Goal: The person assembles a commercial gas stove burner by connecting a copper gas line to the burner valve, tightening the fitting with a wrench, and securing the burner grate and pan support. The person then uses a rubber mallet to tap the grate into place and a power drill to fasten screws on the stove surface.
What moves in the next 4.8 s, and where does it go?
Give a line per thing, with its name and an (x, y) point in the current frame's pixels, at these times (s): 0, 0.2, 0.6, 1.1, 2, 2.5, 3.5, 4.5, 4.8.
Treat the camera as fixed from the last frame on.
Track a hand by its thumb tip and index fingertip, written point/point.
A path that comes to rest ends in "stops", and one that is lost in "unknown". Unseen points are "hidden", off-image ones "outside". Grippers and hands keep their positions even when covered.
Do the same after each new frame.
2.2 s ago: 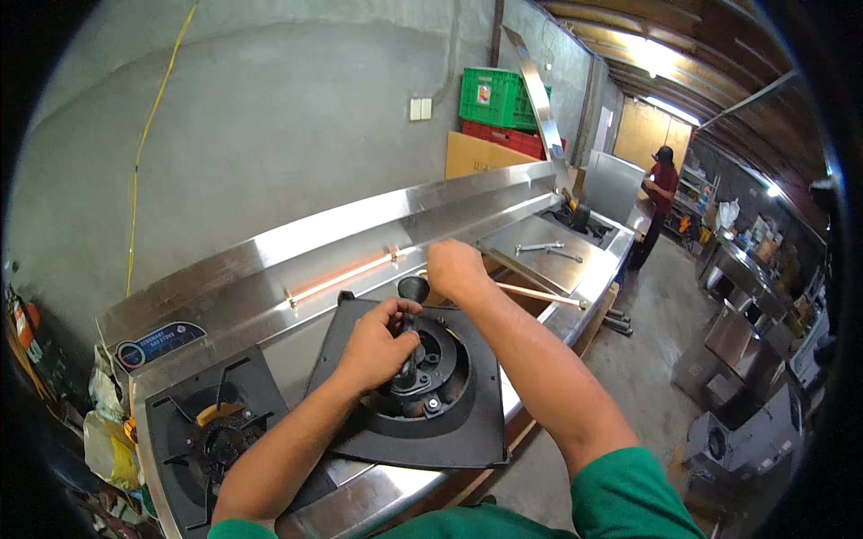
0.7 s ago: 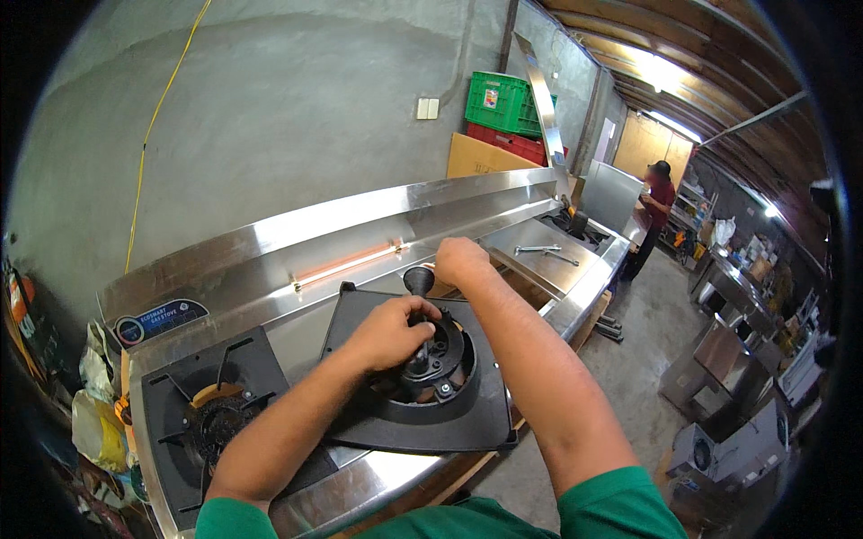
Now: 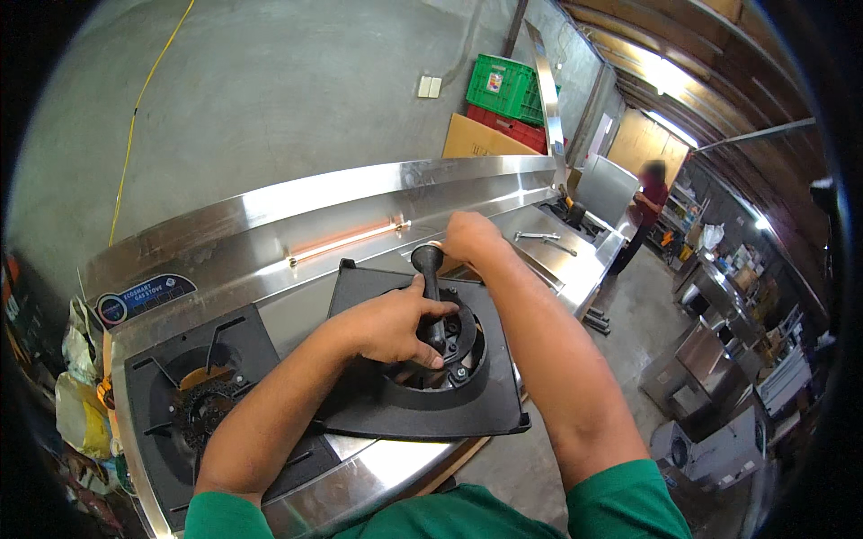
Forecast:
black cast-iron burner with square grate: (425, 353) (425, 352) (427, 353) (432, 347) (436, 350) (435, 350) (421, 350) (486, 272) (492, 238)
bent copper gas pipe: (440, 245) (480, 272) (488, 301) (471, 313) (462, 327) (448, 334) (456, 324) (467, 291) (453, 270)
left hand: (434, 367)/(455, 308) (434, 366)/(456, 306) (416, 372)/(434, 328) (400, 385)/(419, 341) (405, 381)/(420, 338) (402, 376)/(419, 337) (421, 319)/(388, 272) (472, 267)/(437, 265) (519, 252)/(491, 243)
right hand: (448, 243)/(454, 237) (452, 259)/(470, 262) (478, 286)/(469, 287) (480, 273)/(449, 279) (423, 245)/(408, 245) (422, 250)/(413, 245) (475, 262)/(472, 253) (515, 282)/(496, 264) (470, 300)/(445, 277)

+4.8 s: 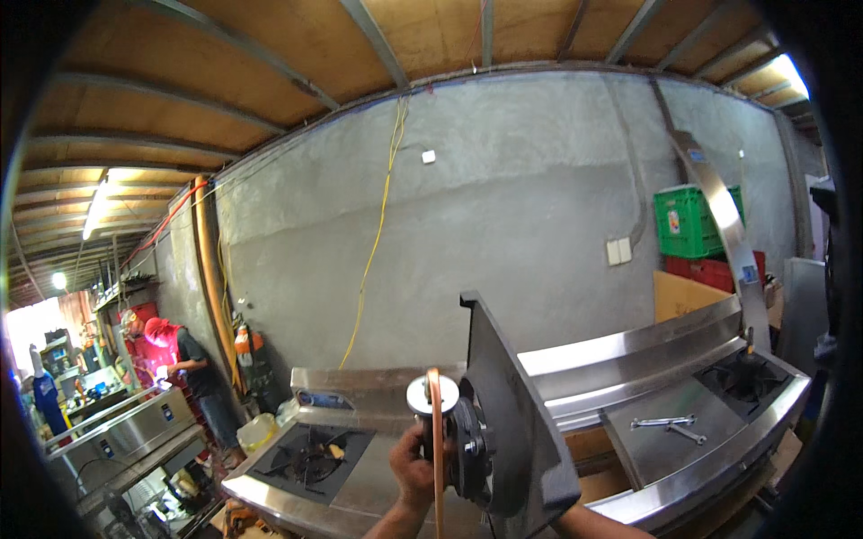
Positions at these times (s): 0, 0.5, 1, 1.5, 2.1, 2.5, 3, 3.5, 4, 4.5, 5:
black cast-iron burner with square grate: (502, 431) (534, 406) (576, 350) (539, 409) (548, 452) (553, 454) (559, 447) (546, 461) (551, 466) (554, 468) (544, 472)
bent copper gas pipe: (437, 445) (461, 436) (487, 360) hidden hidden hidden hidden hidden hidden hidden hidden
left hand: (447, 439)/(437, 428) (496, 425)/(488, 408) (442, 411)/(445, 364) (499, 464)/(460, 435) (495, 498)/(466, 479) (503, 491)/(477, 478) (512, 490)/(489, 478) (501, 495)/(486, 485) (530, 521)/(513, 506) (536, 514)/(528, 488) (531, 518)/(519, 492)
right hand: (489, 480)/(486, 458) (563, 446)/(550, 452) (626, 366)/(624, 371) (572, 410)/(576, 406) (580, 451)/(586, 447) (586, 452)/(591, 448) (591, 439)/(598, 434) (575, 458)/(580, 454) (583, 459)/(588, 456) (591, 440)/(587, 433) (575, 455)/(571, 443)

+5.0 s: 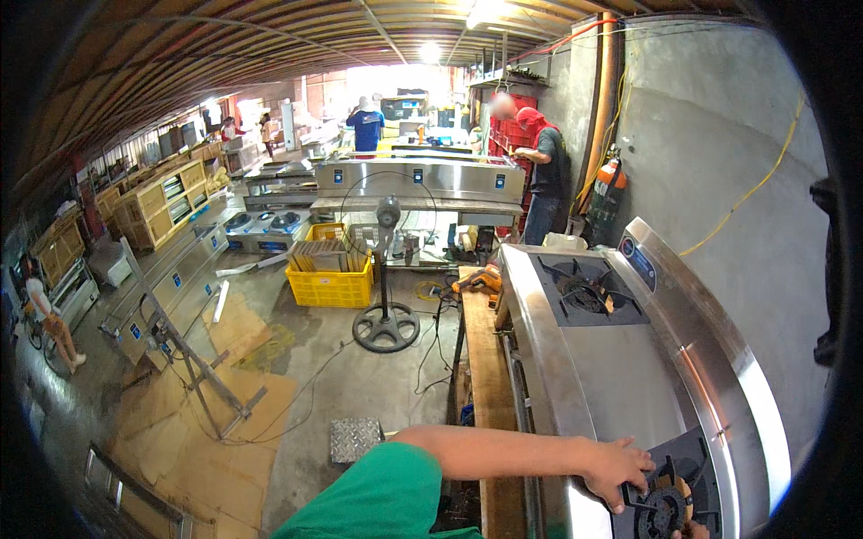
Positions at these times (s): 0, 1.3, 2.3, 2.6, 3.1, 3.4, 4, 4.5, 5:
left hand: (608, 514)/(639, 491) (736, 390)/(742, 362) (658, 453)/(655, 446) (664, 462)/(660, 455) (664, 442)/(655, 437) (665, 395)/(653, 401) unknown

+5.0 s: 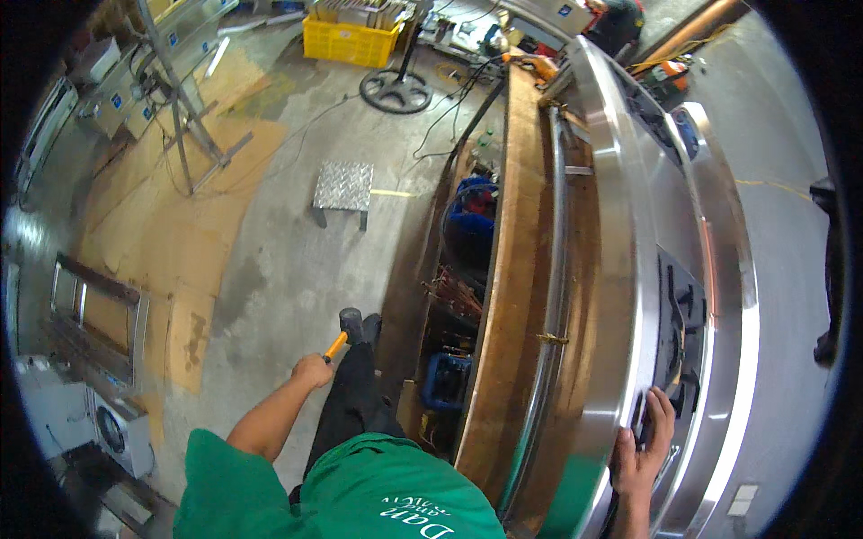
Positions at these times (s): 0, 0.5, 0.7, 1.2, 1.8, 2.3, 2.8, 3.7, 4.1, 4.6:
rubber mallet with orange handle: (338, 342) (433, 357) hidden hidden hidden hidden hidden hidden hidden hidden
left hand: (332, 365)/(321, 368) (420, 368)/(417, 369) (462, 373)/(461, 373) (471, 411)/(478, 408) (407, 393)/(413, 395) (516, 206)/(517, 195) outside outside outside outside
right hand: (622, 434)/(650, 397) (636, 448)/(656, 420) (640, 449)/(661, 420) (646, 439)/(664, 415) (602, 427)/(620, 400) outside outside outside outside outside

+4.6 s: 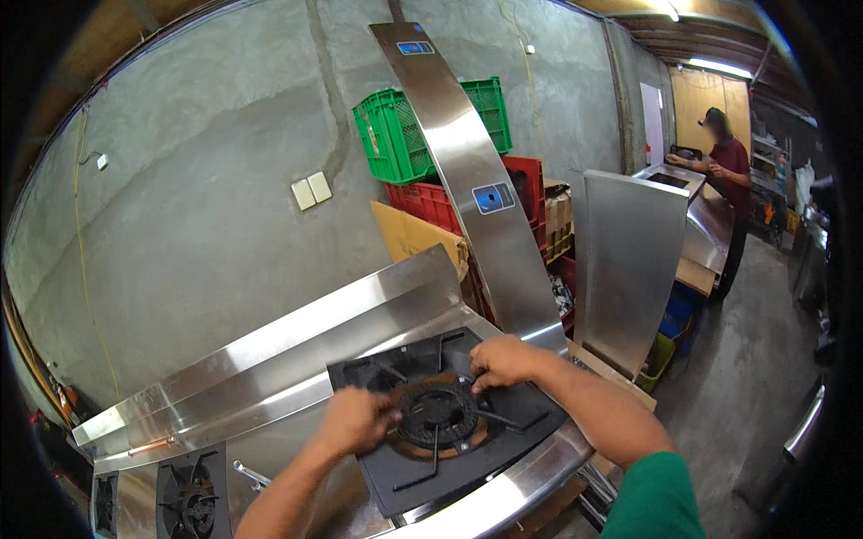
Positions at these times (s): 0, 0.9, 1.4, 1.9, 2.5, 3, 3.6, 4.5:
black cast-iron burner with square grate: (438, 415) (453, 419) (450, 378) (453, 382) (358, 458) (333, 475) (335, 474) (264, 444)
left hand: (397, 414)/(385, 412) (412, 439)/(401, 421) (413, 347)/(394, 335) (411, 352)/(386, 344) (280, 465)/(274, 456) (277, 493)/(273, 487) (259, 525)/(254, 507) (173, 438)/(155, 428)
right hand: (475, 390)/(479, 374) (489, 395)/(490, 379) (483, 372)/(485, 360) (484, 374)/(486, 362) (418, 439)/(426, 423) (377, 449)/(380, 431) (422, 413)/(386, 412) (380, 405)/(369, 388)

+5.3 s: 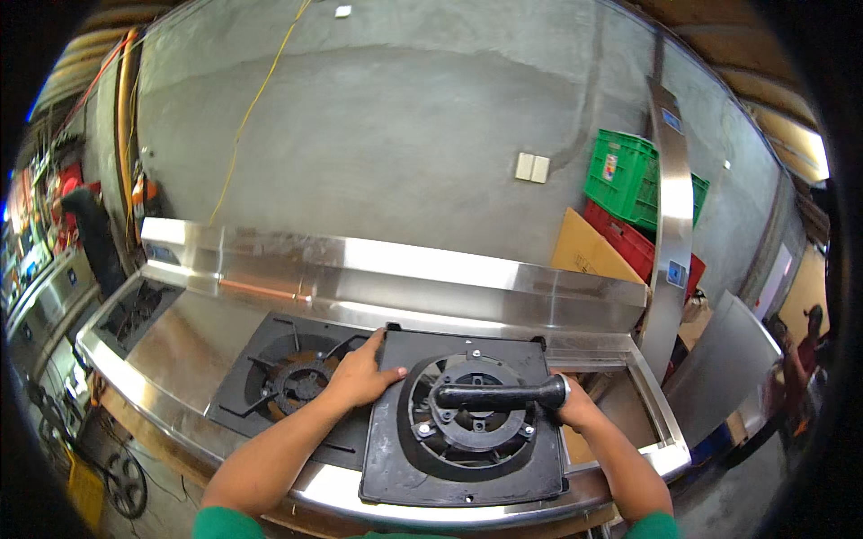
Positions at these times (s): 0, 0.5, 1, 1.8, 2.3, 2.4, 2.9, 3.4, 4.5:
black cast-iron burner with square grate: (469, 411) (459, 427) (453, 424) (417, 427) stops
straight copper pipe with brass nuts: (263, 290) (263, 290) (247, 288) (291, 308) (257, 327) (256, 326) (269, 326) (287, 364) (499, 438)
left hand: (401, 372)/(375, 324) (394, 375)/(377, 336) (288, 299)/(283, 288) (351, 321)/(360, 301) (346, 371)/(359, 345) (344, 373)/(357, 346) (355, 362)/(365, 331) (329, 338)/(350, 307) (367, 429)/(339, 406)
right hand: (535, 399)/(531, 375) (553, 401)/(554, 393) (485, 417)/(490, 387) (390, 346)/(395, 302) (382, 384)/(378, 349) (376, 389)/(374, 357) (372, 362)/(382, 338) (332, 356)/(355, 277) (389, 458)/(425, 439)

